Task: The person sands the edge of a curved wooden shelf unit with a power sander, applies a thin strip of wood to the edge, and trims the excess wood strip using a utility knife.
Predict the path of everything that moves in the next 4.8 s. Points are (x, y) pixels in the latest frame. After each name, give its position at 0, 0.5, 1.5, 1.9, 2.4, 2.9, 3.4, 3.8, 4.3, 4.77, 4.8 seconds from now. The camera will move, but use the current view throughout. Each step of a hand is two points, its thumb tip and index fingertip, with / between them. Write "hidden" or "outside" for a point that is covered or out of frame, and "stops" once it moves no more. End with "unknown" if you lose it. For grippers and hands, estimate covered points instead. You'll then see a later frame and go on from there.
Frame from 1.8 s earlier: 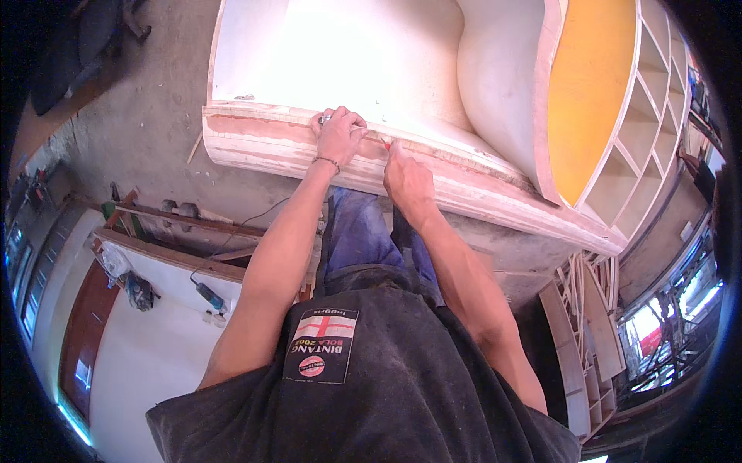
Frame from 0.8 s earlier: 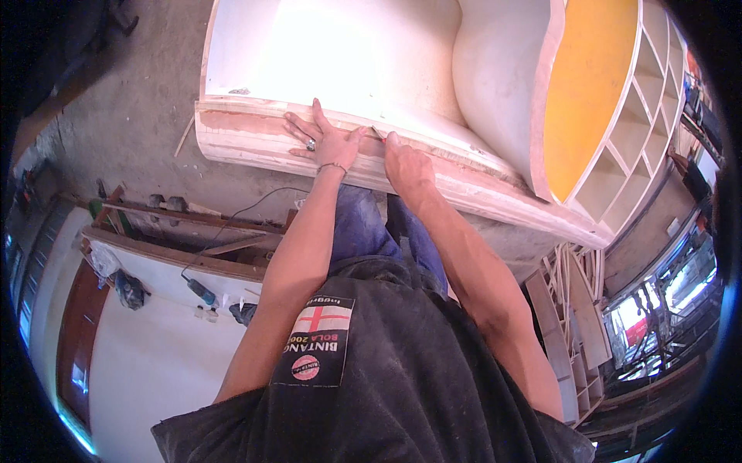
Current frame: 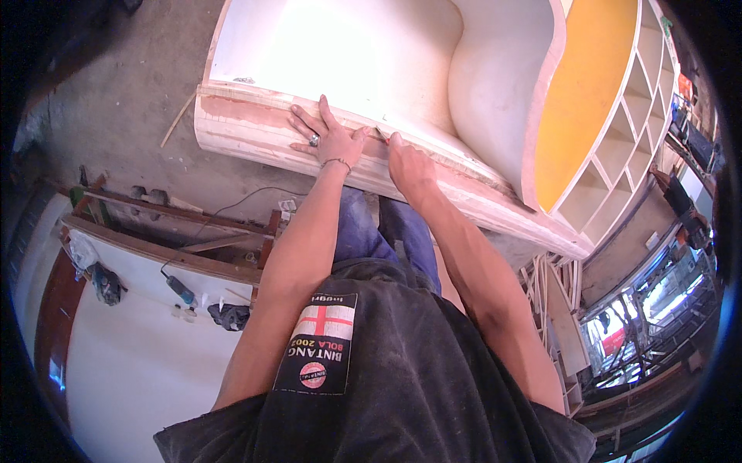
red utility knife: (385, 138) (387, 138) (418, 133) (418, 134) (417, 138) (437, 138) (288, 82) (283, 74) (289, 76) (302, 141) (306, 154)
left hand: (368, 130)/(317, 97) (367, 128)/(316, 98) (364, 127)/(333, 110) (359, 129)/(332, 115) (358, 132)/(332, 119) (370, 129)/(345, 109) (226, 89)/(213, 84) (228, 86)/(216, 93) (233, 85)/(227, 79) stops
right hand: (396, 150)/(399, 149) (397, 143)/(399, 140) (412, 142)/(416, 141) (412, 148)/(421, 145) (412, 150)/(421, 147) (420, 146)/(430, 144) (270, 95)/(285, 84) (267, 89)/(277, 90) (270, 90)/(282, 91) (283, 140)/(295, 135) (287, 152)/(300, 148)

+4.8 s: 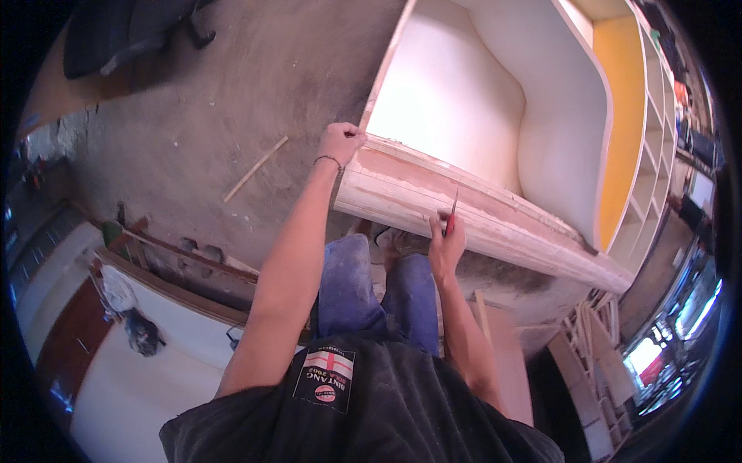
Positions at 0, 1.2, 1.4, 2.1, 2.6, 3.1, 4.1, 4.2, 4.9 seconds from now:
red utility knife: (451, 219) (425, 338) (427, 336) (447, 315) (476, 304) (425, 354) hidden hidden (376, 370)
left hand: (367, 139)/(362, 137) (497, 187)/(488, 182) (496, 182)/(487, 179) (363, 133)/(338, 108) (372, 172)/(355, 125) (368, 195)/(359, 139) (367, 131)/(362, 129) (370, 130)/(364, 127) (358, 142)/(354, 135)
right hand: (434, 217)/(442, 213) (422, 334)/(422, 335) (424, 333)/(424, 333) (441, 320)/(440, 318) (471, 310)/(470, 307) (433, 343)/(431, 343) (404, 371)/(404, 370) (402, 371)/(402, 370) (375, 372)/(374, 370)

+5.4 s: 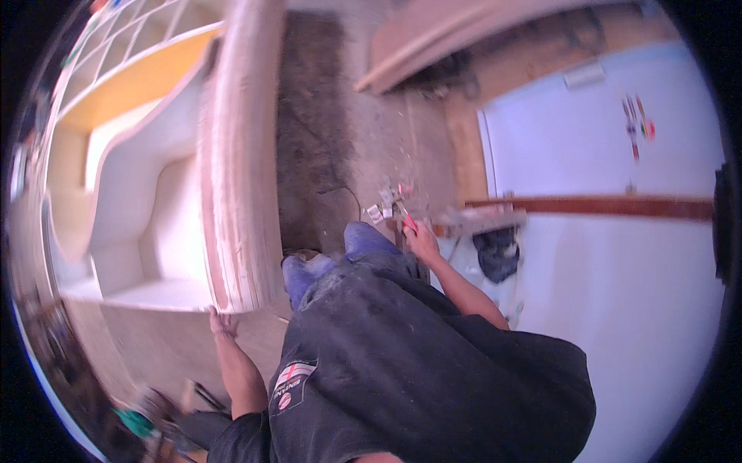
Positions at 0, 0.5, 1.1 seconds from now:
red utility knife: (408, 220) (455, 269) (442, 280)
left hand: (211, 302)/(223, 305) (248, 282)/(242, 282) (261, 273)/(244, 265)
right hand: (407, 228)/(413, 225) (452, 263)/(449, 267) (446, 286)/(452, 289)

